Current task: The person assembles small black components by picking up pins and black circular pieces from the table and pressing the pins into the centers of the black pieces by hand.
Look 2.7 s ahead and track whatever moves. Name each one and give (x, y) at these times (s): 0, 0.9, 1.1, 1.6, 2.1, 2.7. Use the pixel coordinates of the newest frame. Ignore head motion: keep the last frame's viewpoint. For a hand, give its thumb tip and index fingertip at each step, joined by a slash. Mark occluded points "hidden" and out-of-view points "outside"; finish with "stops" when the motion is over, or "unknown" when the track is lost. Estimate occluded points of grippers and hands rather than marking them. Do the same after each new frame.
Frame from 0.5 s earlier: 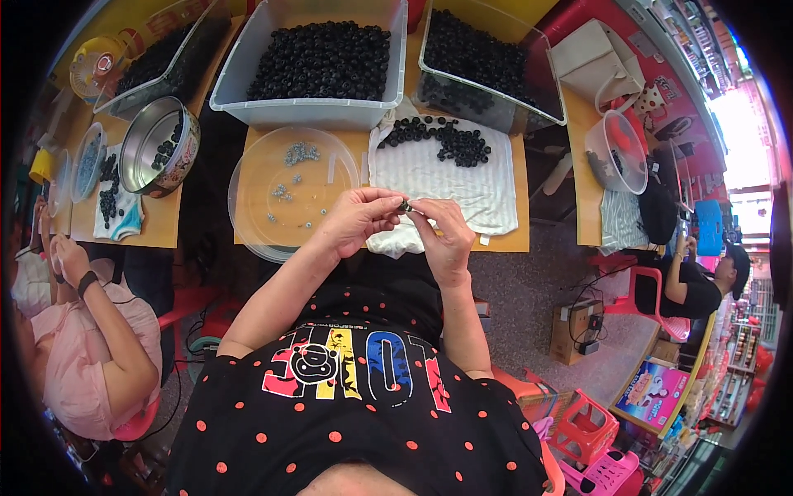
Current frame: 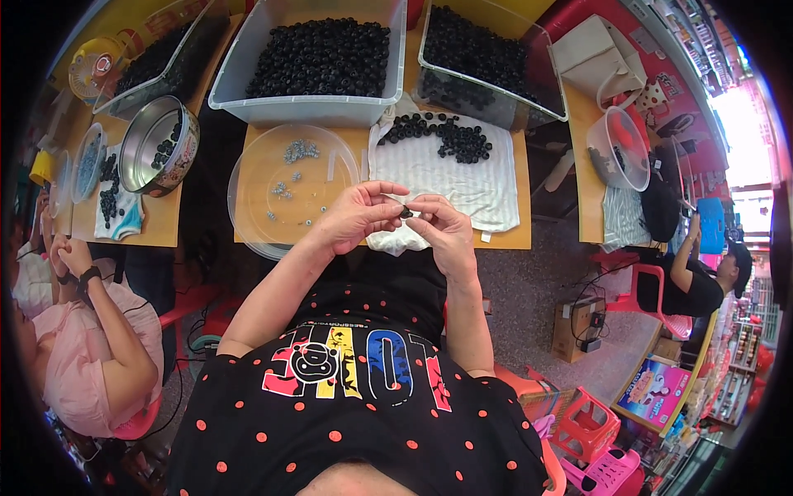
small black wheel with pin: (406, 212) (399, 227) (395, 232) (391, 177) hidden hidden
small black wheel: hidden hidden hidden hidden (398, 143) (397, 189)
left hand: (399, 206)/(405, 193) (394, 223)/(402, 196) (391, 228)/(399, 201) (382, 173)/(388, 155) (351, 127)/(354, 117) (389, 195)/(393, 182)
right hand: (406, 225)/(409, 205) (397, 242)/(395, 216) (393, 245)/(390, 224) (404, 197)/(405, 174) (397, 151)/(400, 139) (401, 197)/(400, 184)

